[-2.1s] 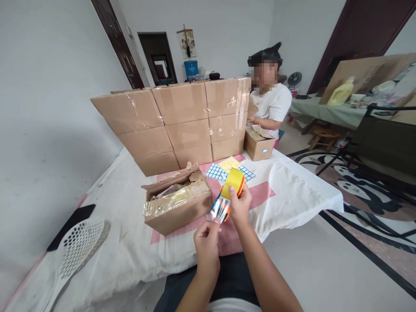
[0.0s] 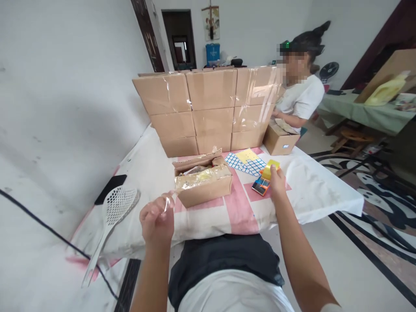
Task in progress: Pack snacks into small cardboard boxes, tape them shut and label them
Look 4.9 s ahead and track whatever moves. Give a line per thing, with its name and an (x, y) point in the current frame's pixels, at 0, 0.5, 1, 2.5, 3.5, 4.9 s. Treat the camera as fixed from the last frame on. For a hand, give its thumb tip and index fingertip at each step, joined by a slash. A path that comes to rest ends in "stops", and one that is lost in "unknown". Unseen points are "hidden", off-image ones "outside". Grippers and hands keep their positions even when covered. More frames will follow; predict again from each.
small cardboard box: (203, 180) (203, 180) (203, 180) (203, 170) (208, 174) (209, 175)
strip of clear tape: (167, 203) (189, 212) (188, 210) (220, 150) (210, 160) (213, 163)
left hand: (158, 205)/(162, 220) (171, 223)/(168, 235) (168, 224)/(167, 238) (205, 183)/(202, 169) (207, 184)/(205, 167) (211, 182)/(211, 168)
right hand: (272, 161)/(269, 166) (197, 196)/(194, 204) (196, 197)/(199, 205) (217, 136)/(222, 147) (207, 155)/(215, 153) (210, 158)/(218, 153)

